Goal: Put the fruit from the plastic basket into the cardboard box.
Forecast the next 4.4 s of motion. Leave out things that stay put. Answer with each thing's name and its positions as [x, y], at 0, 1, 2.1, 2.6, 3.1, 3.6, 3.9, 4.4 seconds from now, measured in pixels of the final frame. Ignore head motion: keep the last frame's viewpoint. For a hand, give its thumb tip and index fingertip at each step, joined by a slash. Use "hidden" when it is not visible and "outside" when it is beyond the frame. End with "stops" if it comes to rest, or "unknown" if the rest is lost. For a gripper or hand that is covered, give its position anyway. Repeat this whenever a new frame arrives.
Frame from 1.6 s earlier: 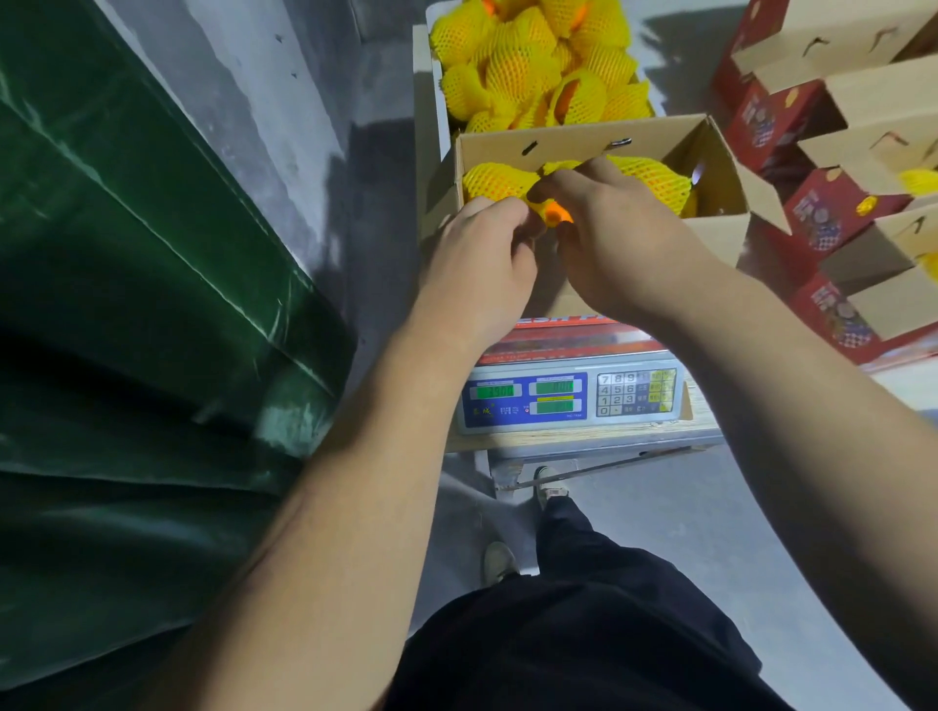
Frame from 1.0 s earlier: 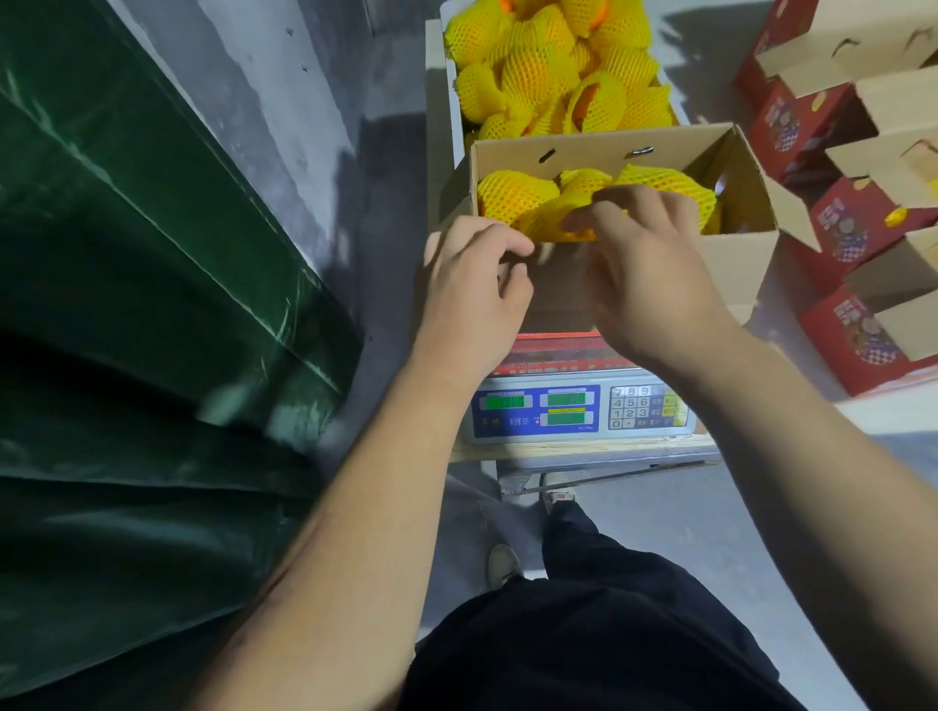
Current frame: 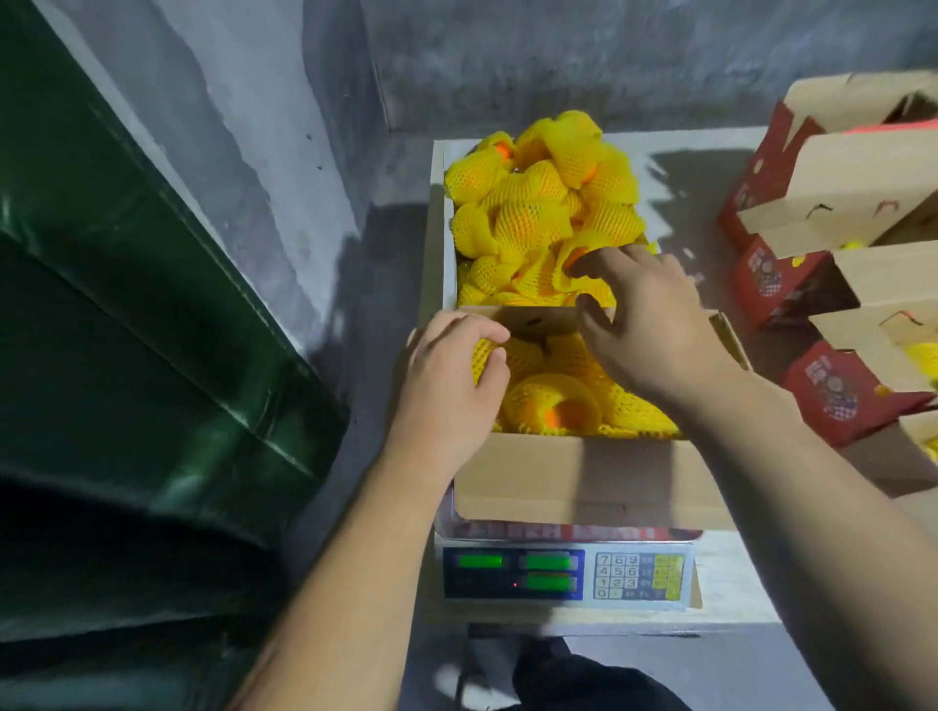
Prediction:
yellow-netted fruit with exposed orange tip: [551, 406] [551, 406] [566, 308] [540, 279] [553, 288] [556, 287] [560, 289] hidden
yellow-netted fruit with long sleeve: [583, 264] [553, 221] [574, 270] [565, 261] stops
round yellow-netted fruit: hidden hidden hidden [583, 307] [600, 298] [596, 309] [615, 288] [656, 194]
left hand: [497, 348]/[509, 334] [571, 271]/[525, 205] [597, 314]/[564, 297] [564, 296]/[521, 266] [570, 307]/[536, 262] [579, 310]/[543, 265] [570, 280]/[530, 256] [636, 240]/[608, 205]
right hand: [582, 303]/[575, 275] [556, 214]/[545, 209] [592, 297]/[605, 249] [556, 318]/[609, 270] [592, 289]/[609, 275] [561, 302]/[626, 253] [600, 261]/[635, 252] [632, 190]/[618, 189]

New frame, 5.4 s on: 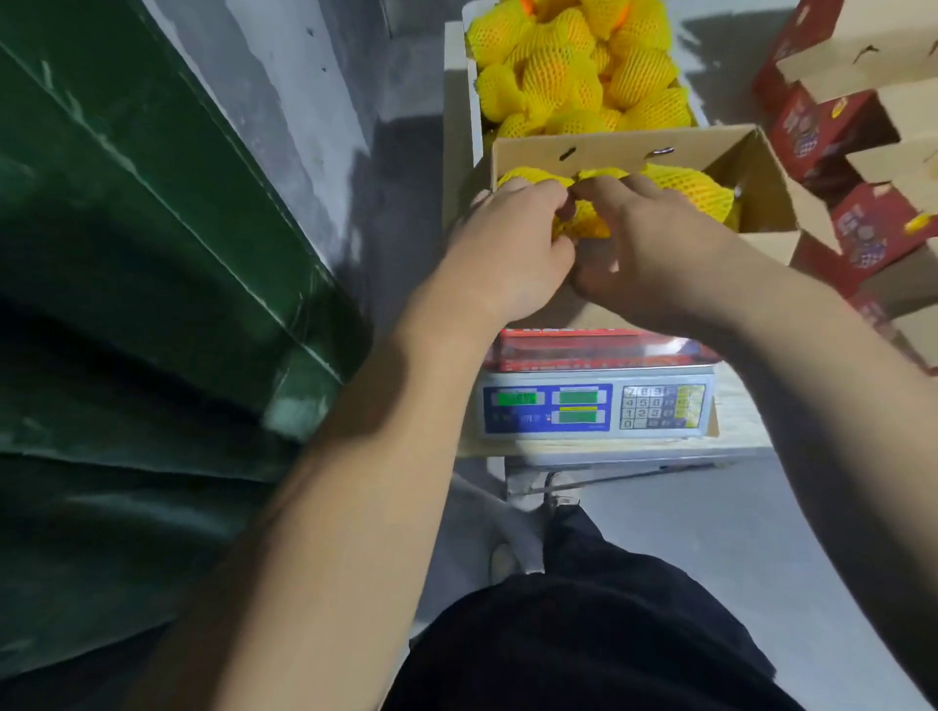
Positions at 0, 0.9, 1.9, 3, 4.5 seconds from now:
round yellow-netted fruit: [583, 217] [590, 215] [596, 201] [627, 34] [636, 19]
left hand: [564, 228]/[564, 209] [557, 253]/[560, 228] [570, 212]/[581, 199] [589, 89]/[594, 79] [611, 98]/[611, 32]
right hand: [575, 262]/[573, 199] [600, 263]/[594, 200] [573, 266]/[595, 199] [618, 63]/[639, 11] [627, 129]/[607, 123]

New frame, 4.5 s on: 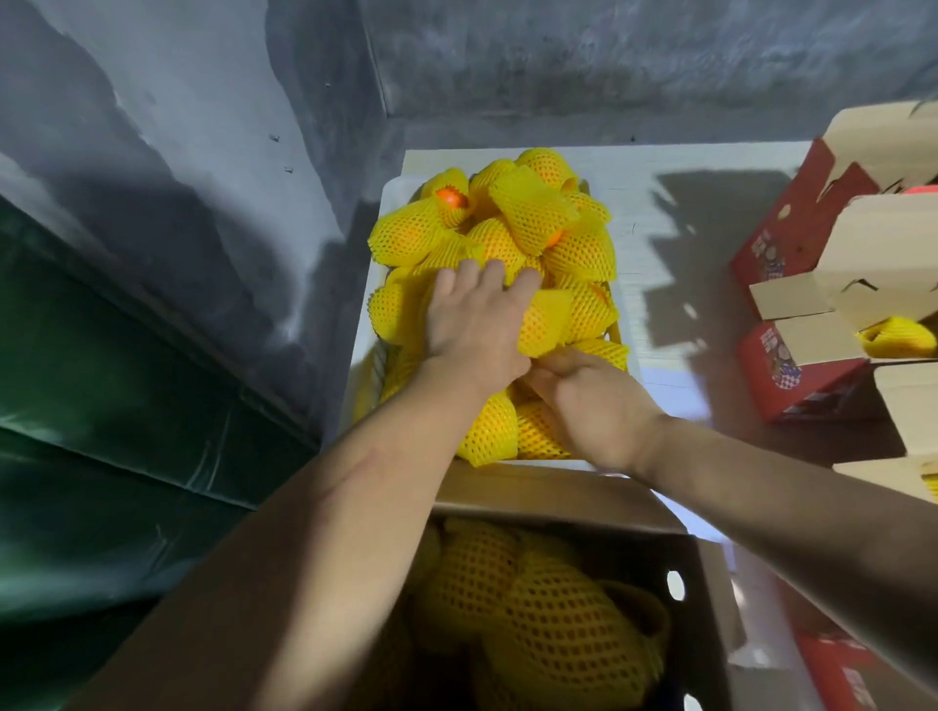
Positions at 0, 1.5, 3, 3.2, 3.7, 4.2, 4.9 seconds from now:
round yellow-netted fruit: [536, 321] [473, 320] stops
oval yellow-netted fruit: hidden hidden hidden hidden [534, 323] [476, 488] outside
left hand: [525, 362]/[528, 283] [436, 402]/[384, 357] [495, 410]/[454, 377] [495, 409]/[457, 377] [505, 403]/[466, 332] [491, 462]/[477, 433] outside
right hand: [545, 401]/[526, 378] [489, 415]/[480, 350] [524, 369]/[524, 327] [523, 372]/[525, 328] [547, 377]/[558, 291] [476, 499]/[462, 447] outside/[405, 695]

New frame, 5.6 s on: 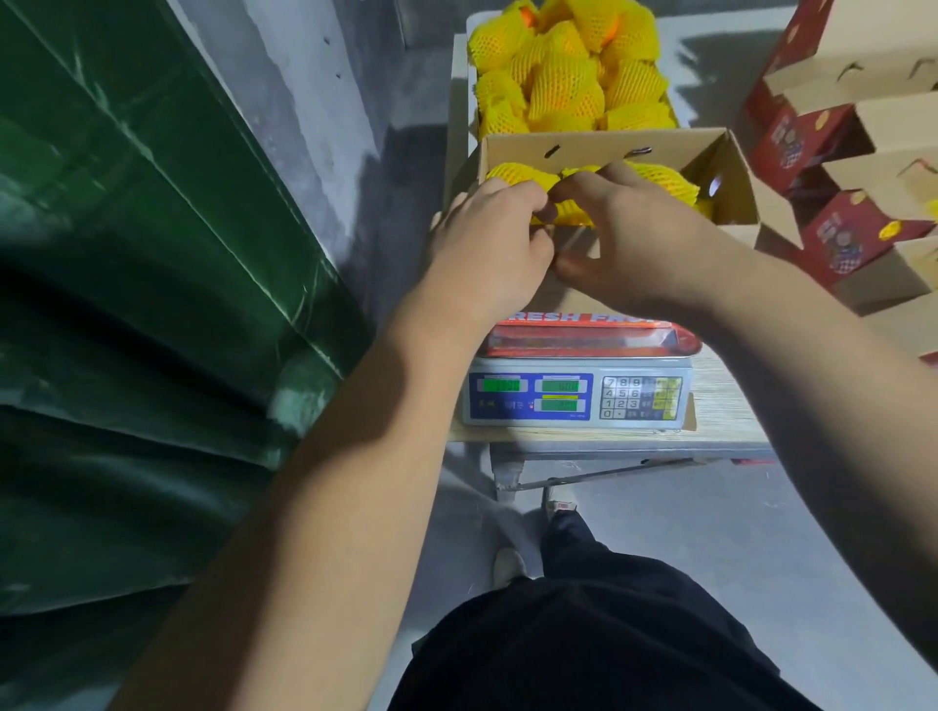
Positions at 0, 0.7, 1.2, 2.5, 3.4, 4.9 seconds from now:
large yellow-netted fruit: [658, 182] [658, 182] [658, 182] [658, 182] [658, 182] [674, 165]
yellow-netted orange fruit: [639, 119] [639, 119] [639, 119] [639, 119] [639, 119] [682, 45]
left hand: [542, 221]/[542, 209] [517, 224]/[529, 213] [513, 222]/[525, 212] [494, 268]/[504, 263] [575, 121]/[581, 112] [715, 174]/[662, 132]
right hand: [554, 244]/[552, 196] [578, 245]/[578, 196] [557, 243]/[556, 197] [530, 289]/[512, 257] [641, 91]/[632, 68] [652, 118]/[649, 78]

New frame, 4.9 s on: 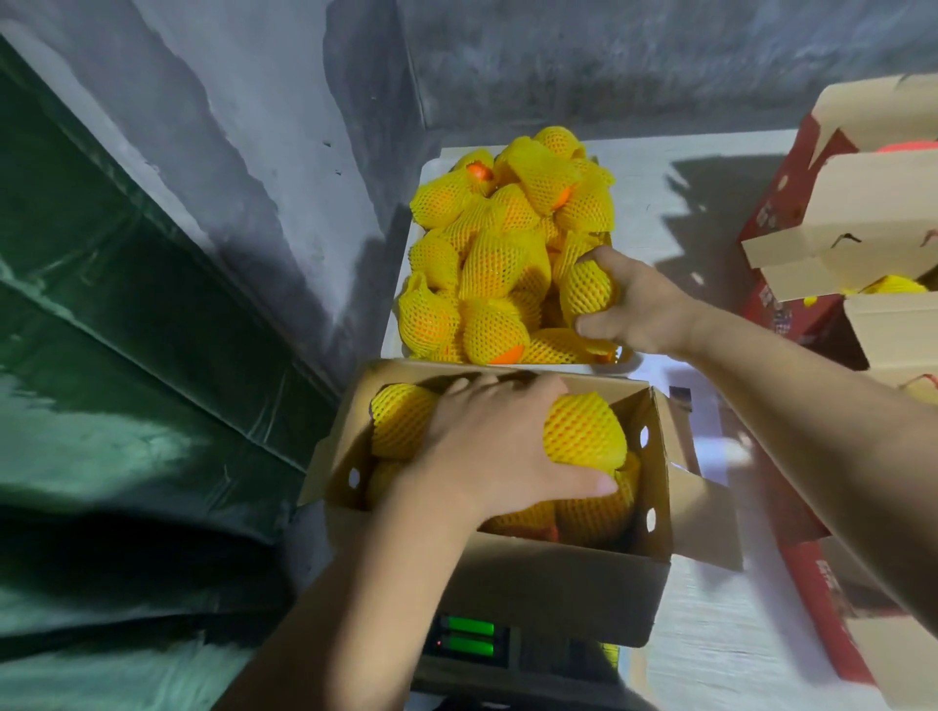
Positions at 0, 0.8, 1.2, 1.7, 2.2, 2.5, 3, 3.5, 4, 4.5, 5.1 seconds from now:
yellow-netted fruit with exposed orange tip: [495, 331] [495, 331] [495, 331] [495, 331] [495, 331] [497, 337] [499, 345] [577, 265] [489, 420] [484, 422] [501, 405]
small yellow-netted fruit: [482, 421] [482, 421] [482, 421] [499, 422] [499, 393] [474, 344] [462, 306] [517, 327] [500, 320] stops
yellow-netted orange fruit: [588, 290] [571, 320] [565, 327] [567, 320] [568, 312] [569, 307] [581, 311] stops
left hand: [616, 475]/[569, 381] [411, 427]/[421, 389] [402, 411]/[411, 393] [527, 460]/[487, 385] [516, 419]/[496, 337] [467, 344]/[460, 288] [461, 298]/[456, 249] [513, 304]/[492, 247] [413, 368]/[427, 346] [382, 497]/[410, 463] [333, 582]/[367, 541]
right hand: [580, 328]/[579, 280] [549, 353]/[554, 300] [537, 361]/[544, 308] [499, 337]/[501, 292] [508, 338]/[511, 303] [556, 324]/[559, 289] [465, 357]/[497, 303] [570, 292]/[570, 241] [510, 468]/[460, 373] [442, 500]/[451, 401] [383, 610]/[397, 483]

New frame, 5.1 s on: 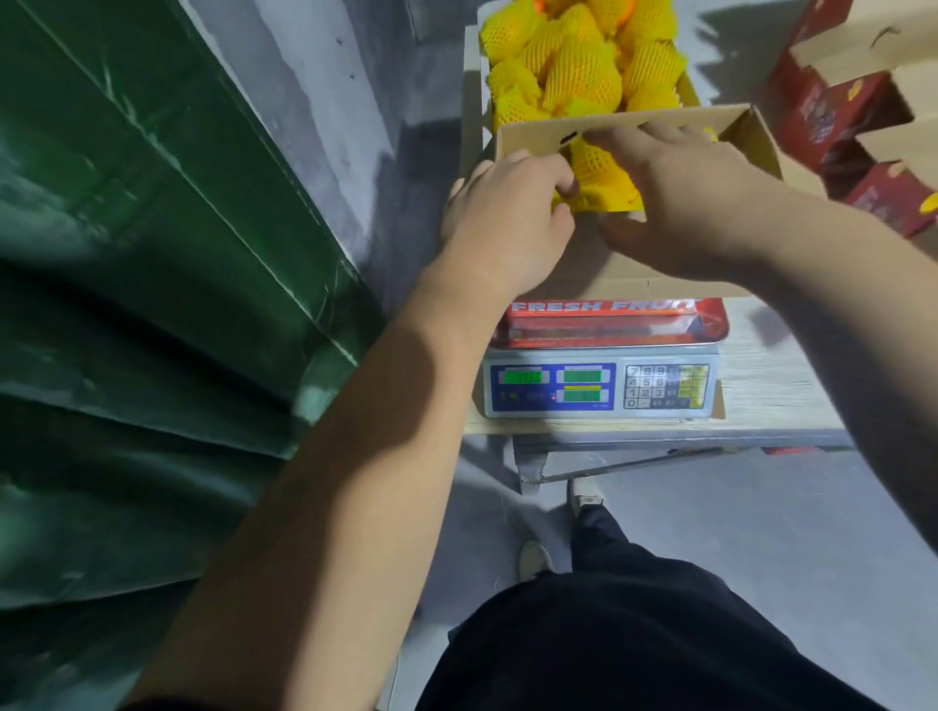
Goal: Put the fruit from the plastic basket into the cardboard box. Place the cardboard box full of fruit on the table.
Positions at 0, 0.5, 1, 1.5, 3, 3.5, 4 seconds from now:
open cardboard fruit box: [638, 213] [638, 213] [638, 213] [630, 209] outside outside hidden
left hand: [563, 190]/[575, 176] [576, 187]/[585, 171] [553, 198]/[559, 169] [516, 192]/[526, 173] outside outside unknown
right hand: [594, 220]/[594, 129] [600, 216]/[595, 145] [659, 194]/[668, 126] [762, 186]/[742, 192] outside unknown

